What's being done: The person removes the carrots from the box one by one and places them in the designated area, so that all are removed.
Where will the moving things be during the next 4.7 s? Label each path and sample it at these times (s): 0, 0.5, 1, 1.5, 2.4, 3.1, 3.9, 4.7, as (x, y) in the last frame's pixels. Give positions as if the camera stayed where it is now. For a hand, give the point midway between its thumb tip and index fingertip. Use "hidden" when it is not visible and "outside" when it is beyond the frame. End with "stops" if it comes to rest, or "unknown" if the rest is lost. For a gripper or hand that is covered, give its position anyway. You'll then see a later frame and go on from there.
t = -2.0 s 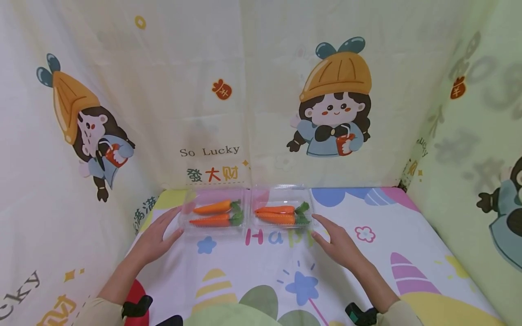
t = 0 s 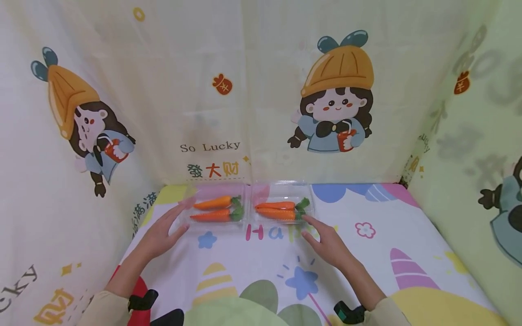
right hand: (302, 228) (297, 228) (292, 228) (287, 228) (274, 229) (269, 231) (265, 231) (258, 233)

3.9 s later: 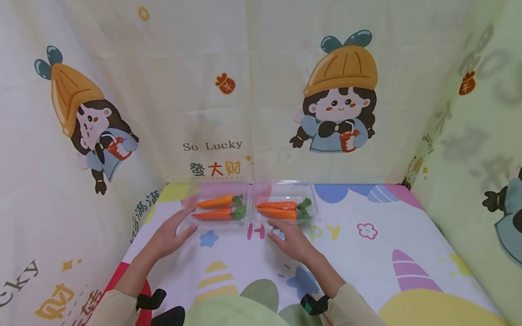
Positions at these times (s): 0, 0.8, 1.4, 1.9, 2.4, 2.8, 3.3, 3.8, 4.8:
left hand: (194, 218) (196, 219) (199, 217) (201, 218) (206, 218) (209, 219) (215, 218) (218, 218) (220, 218)
right hand: (266, 231) (259, 232) (256, 233) (252, 234) (249, 234) (246, 234) stops

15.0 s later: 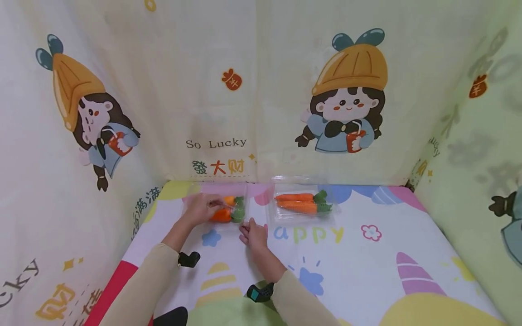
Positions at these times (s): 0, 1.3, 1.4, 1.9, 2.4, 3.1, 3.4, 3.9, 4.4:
left hand: (222, 209) (226, 197) (226, 195) (226, 187) (225, 179) (228, 182) (232, 189) (233, 204) (229, 214)

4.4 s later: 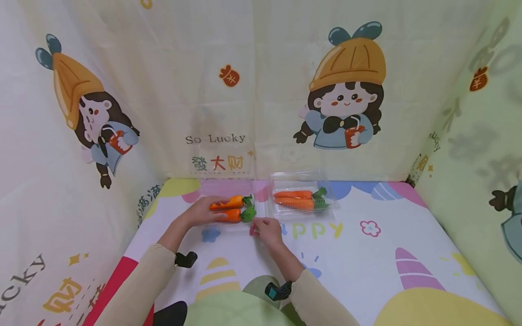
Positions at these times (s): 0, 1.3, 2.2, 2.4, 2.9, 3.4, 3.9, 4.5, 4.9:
left hand: (227, 211) (195, 212) (190, 217) stops
right hand: (252, 223) (242, 211) (226, 214) (224, 216) (221, 215) (215, 212) (220, 211) (226, 211) (231, 209)

